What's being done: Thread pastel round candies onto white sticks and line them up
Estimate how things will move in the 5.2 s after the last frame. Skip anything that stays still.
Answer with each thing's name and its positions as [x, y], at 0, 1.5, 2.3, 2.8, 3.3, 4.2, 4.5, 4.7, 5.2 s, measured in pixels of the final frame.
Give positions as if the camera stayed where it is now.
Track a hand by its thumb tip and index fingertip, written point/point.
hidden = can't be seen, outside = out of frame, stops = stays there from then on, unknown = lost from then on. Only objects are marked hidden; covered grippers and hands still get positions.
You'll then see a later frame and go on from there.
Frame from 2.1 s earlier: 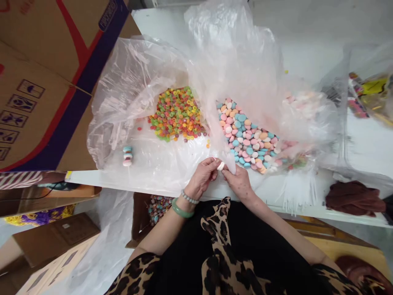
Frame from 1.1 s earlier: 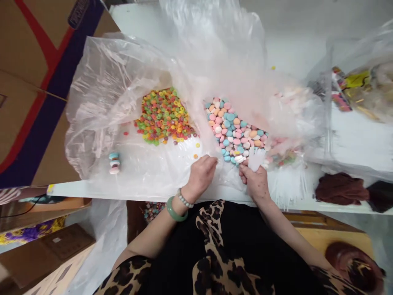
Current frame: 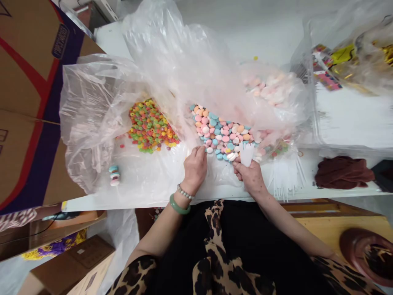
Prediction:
bundle of white sticks: [246, 155] [241, 161] [236, 166] [226, 172] [223, 170] [218, 167] [210, 163] [222, 162] [222, 163]
candy skewer with white ends: [232, 157] [228, 162] [223, 168] [216, 172] [215, 173] [212, 171] [213, 169] [213, 167] [210, 167]
left hand: [205, 152]/[206, 148] [212, 172]/[215, 168] [210, 164]/[210, 157] [203, 163]/[204, 155] [204, 162]/[207, 156] [207, 164]/[210, 160] [207, 166]/[209, 163] [187, 161]/[189, 156] [174, 154]/[178, 153]
right hand: [233, 163]/[234, 163] [230, 169]/[230, 170] [227, 174]/[227, 175] [222, 178]/[221, 180] [222, 178]/[220, 180] [216, 172]/[215, 175] [210, 173]/[209, 175] [214, 173]/[215, 173] [213, 174]/[216, 174]

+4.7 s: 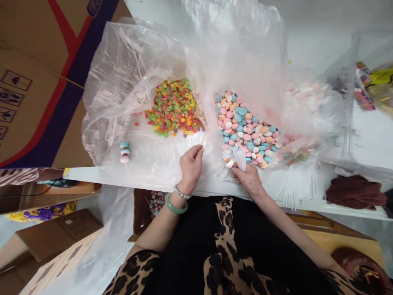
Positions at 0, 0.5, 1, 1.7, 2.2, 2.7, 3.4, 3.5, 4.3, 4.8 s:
bundle of white sticks: [240, 160] [240, 160] [239, 160] [233, 166] [231, 169] [231, 168] [264, 163] [261, 162] stops
candy skewer with white ends: [230, 163] [226, 162] [226, 162] [221, 166] [218, 166] [222, 168] [248, 163] [246, 163] stops
left hand: [206, 151]/[207, 147] [191, 143]/[195, 143] [187, 142]/[189, 142] [211, 154]/[213, 158] [213, 157]/[217, 158] [225, 160]/[225, 164] [222, 157]/[225, 149] [217, 157]/[219, 146] [222, 149]/[225, 143] [221, 154]/[223, 155]
right hand: [230, 168]/[230, 169] [230, 169]/[231, 170] [229, 169]/[230, 170] [227, 173]/[224, 174] [226, 174]/[221, 173] [225, 176]/[223, 177] [251, 170]/[250, 169] stops

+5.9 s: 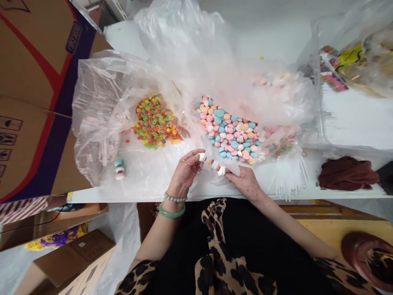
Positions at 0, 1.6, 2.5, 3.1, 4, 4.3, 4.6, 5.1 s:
bundle of white sticks: [234, 168] [219, 167] [189, 161] [168, 160] [162, 170] [162, 179] [179, 176] [222, 165]
candy skewer with white ends: [217, 167] [213, 171] [173, 165] [163, 161] [117, 168] [122, 166] stops
left hand: [201, 156]/[204, 152] [210, 162]/[213, 163] [168, 174]/[163, 154] [148, 170]/[151, 165] [115, 181]/[121, 178] [152, 178]/[157, 182] [170, 176]/[171, 186] [202, 157]/[207, 164]
right hand: [225, 174]/[222, 174] [217, 174]/[216, 176] [183, 178]/[187, 176] [162, 173]/[166, 171] [159, 184]/[162, 182] [159, 192]/[162, 193] [172, 191]/[175, 191] [212, 173]/[213, 173]

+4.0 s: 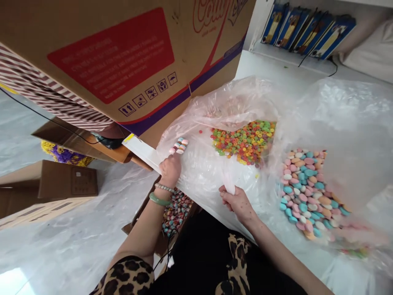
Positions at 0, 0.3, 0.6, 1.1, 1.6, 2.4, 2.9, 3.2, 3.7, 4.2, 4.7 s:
bundle of white sticks: [230, 182] [231, 192] [249, 202] [301, 225] [325, 230] [316, 229] [312, 227] [312, 228] [307, 225] [296, 227] [292, 226]
candy skewer with blue candy: hidden hidden hidden [286, 221] [304, 224] [299, 223] [296, 222] [297, 223] [292, 221] [283, 215] [283, 216]
blue round candy: hidden hidden hidden hidden [274, 216] [274, 216] [270, 206] [268, 204] [264, 202] [281, 202] [279, 203]
left hand: [177, 157]/[178, 157] [224, 185]/[221, 189] [246, 197]/[238, 205] [292, 206]/[287, 214] [268, 214]/[273, 217] [272, 208]/[275, 208] [274, 221]/[272, 218] [268, 206]/[273, 201] [263, 206]/[271, 203] [287, 205]/[284, 198] [286, 206]/[283, 200]
right hand: [222, 193]/[221, 191] [225, 203]/[223, 204] [241, 213]/[235, 211] [290, 226]/[284, 224] [308, 228]/[303, 223] [301, 231]/[296, 226] [299, 230]/[293, 224] [300, 230]/[293, 223] [295, 228]/[289, 223] [293, 231]/[287, 230] [288, 229]/[284, 230]

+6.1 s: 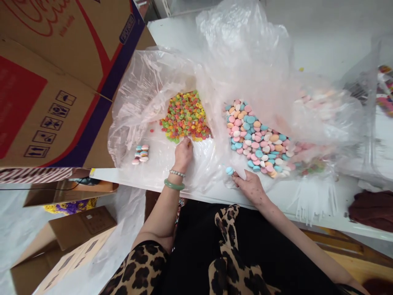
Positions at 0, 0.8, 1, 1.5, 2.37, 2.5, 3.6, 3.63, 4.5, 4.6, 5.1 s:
bundle of white sticks: [240, 172] [241, 172] [240, 174] [231, 174] [232, 204] [231, 207] [261, 203] [258, 202] [247, 189] [251, 188] [253, 183]
candy skewer with blue candy: [230, 171] [230, 172] [230, 173] [219, 172] [225, 198] [223, 201] [243, 201] [239, 200] [236, 186] [240, 186] [242, 181]
orange gummy ring: hidden hidden hidden [210, 168] hidden hidden [213, 187] [212, 184] [232, 181] [235, 181] [237, 177]
left hand: [190, 146]/[193, 145] [197, 156]/[198, 157] [194, 155]/[196, 158] [209, 159]/[209, 163] [221, 193]/[220, 194] [218, 200]/[217, 199] [217, 188]/[219, 181] [215, 188]/[217, 181] [229, 176]/[234, 177] [234, 178]/[237, 177] [240, 171]/[239, 168]
right hand: [234, 178]/[234, 179] [235, 179]/[234, 182] [234, 181]/[234, 183] [226, 179]/[225, 181] [237, 206]/[238, 216] [236, 210]/[237, 218] [251, 214]/[252, 217] [247, 212]/[248, 214] [241, 193]/[240, 197] [246, 193]/[245, 198] [248, 188]/[249, 192]

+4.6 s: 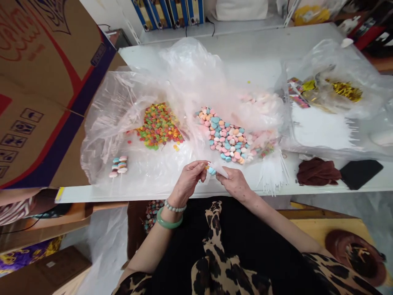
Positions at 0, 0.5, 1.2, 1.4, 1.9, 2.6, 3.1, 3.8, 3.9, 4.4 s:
bundle of white sticks: [221, 171] [224, 168] [227, 164] [223, 164] [244, 156] [251, 155] [249, 156] stops
candy skewer with blue candy: [212, 170] [214, 168] [217, 166] [214, 165] [232, 156] [240, 156] stops
left hand: [205, 163]/[209, 164] [210, 158]/[211, 158] [211, 159]/[213, 159] [211, 159]/[213, 160] [224, 163]/[224, 158] [217, 161]/[220, 158] [222, 169]/[227, 166] [228, 162]/[231, 159] [227, 166]/[230, 163] [230, 167]/[234, 165]
right hand: [218, 176]/[218, 181] [220, 172]/[221, 176] [221, 172]/[221, 173] [219, 172]/[219, 174] [233, 161]/[233, 163] [241, 161]/[241, 162] [239, 162]/[239, 163] stops

